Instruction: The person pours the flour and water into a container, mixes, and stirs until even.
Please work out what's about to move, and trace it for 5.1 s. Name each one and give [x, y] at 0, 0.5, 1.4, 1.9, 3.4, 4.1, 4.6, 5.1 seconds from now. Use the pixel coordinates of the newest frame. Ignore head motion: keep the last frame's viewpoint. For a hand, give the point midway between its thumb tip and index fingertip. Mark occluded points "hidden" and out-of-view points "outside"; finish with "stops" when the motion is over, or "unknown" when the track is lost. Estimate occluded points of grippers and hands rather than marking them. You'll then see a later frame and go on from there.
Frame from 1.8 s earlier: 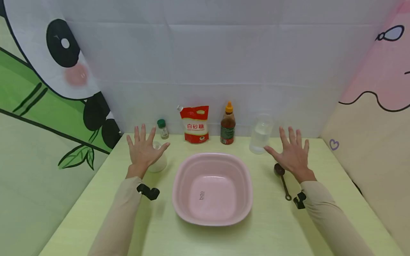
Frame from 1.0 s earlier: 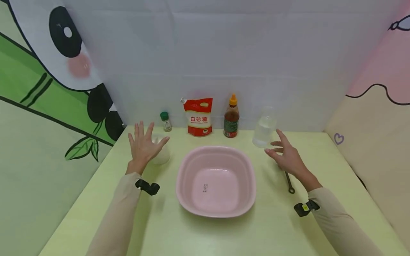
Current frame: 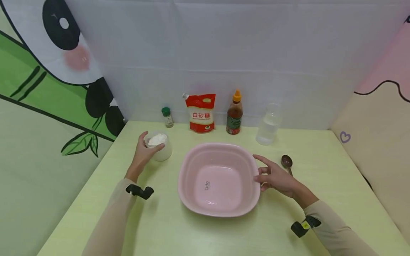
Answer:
clear cup of flour: [160, 146] [160, 146] [160, 146] [158, 134] [207, 159] [209, 157] [210, 155] [207, 148]
left hand: [149, 137] [152, 137] [152, 138] [153, 131] [207, 161] [208, 160] [208, 156] [205, 150]

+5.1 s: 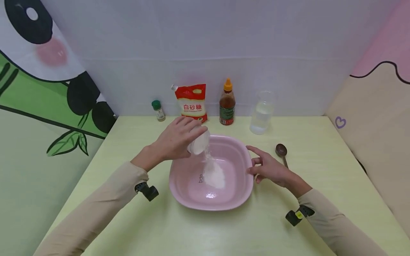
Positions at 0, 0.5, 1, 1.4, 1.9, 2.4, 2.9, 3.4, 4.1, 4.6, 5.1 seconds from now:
clear cup of flour: [197, 142] [192, 143] [193, 147] [196, 143] [200, 138] [203, 137] [178, 130] [157, 127] [157, 136] [156, 137] [153, 137]
left hand: [195, 143] [189, 146] [191, 149] [194, 146] [200, 143] [200, 138] [176, 124] [149, 121] [149, 130] [149, 130] [142, 128]

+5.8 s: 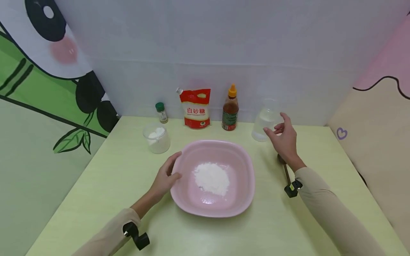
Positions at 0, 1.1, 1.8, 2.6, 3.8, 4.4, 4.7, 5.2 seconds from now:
tall clear water bottle: [265, 120] [265, 120] [265, 120] [269, 123] [257, 146] [254, 149] [253, 151] [252, 152]
right hand: [265, 121] [262, 108] [263, 107] [259, 107] [236, 137] [230, 144] [228, 145] [227, 146]

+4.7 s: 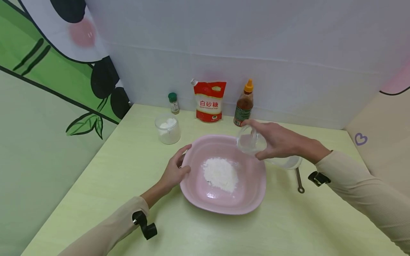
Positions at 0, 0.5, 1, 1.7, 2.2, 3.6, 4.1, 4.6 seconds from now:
tall clear water bottle: [269, 149] [267, 150] [265, 149] [259, 145] [265, 146] [267, 156] stops
right hand: [242, 141] [241, 142] [238, 141] [233, 138] [238, 138] [239, 150] [242, 151] [241, 154]

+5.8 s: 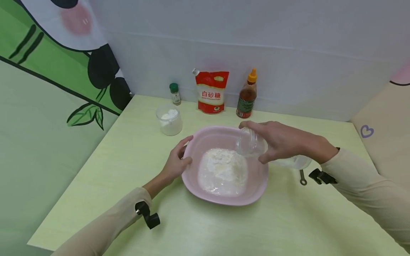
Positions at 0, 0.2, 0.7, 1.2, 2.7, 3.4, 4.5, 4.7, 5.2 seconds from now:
tall clear water bottle: [272, 150] [269, 149] [264, 146] [256, 144] [266, 156] [271, 157] [276, 133] [278, 129] [285, 111]
right hand: [243, 145] [240, 143] [233, 140] [227, 137] [237, 150] [242, 151] [259, 116] [265, 109] [282, 88]

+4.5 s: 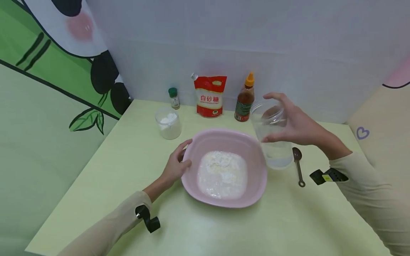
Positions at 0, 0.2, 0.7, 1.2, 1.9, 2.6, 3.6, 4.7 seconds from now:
tall clear water bottle: [274, 135] [275, 131] [281, 114] [283, 102] [277, 108] [276, 106] stops
right hand: [257, 119] [262, 112] [278, 92] [279, 83] [273, 93] [274, 94] [292, 159] [287, 166]

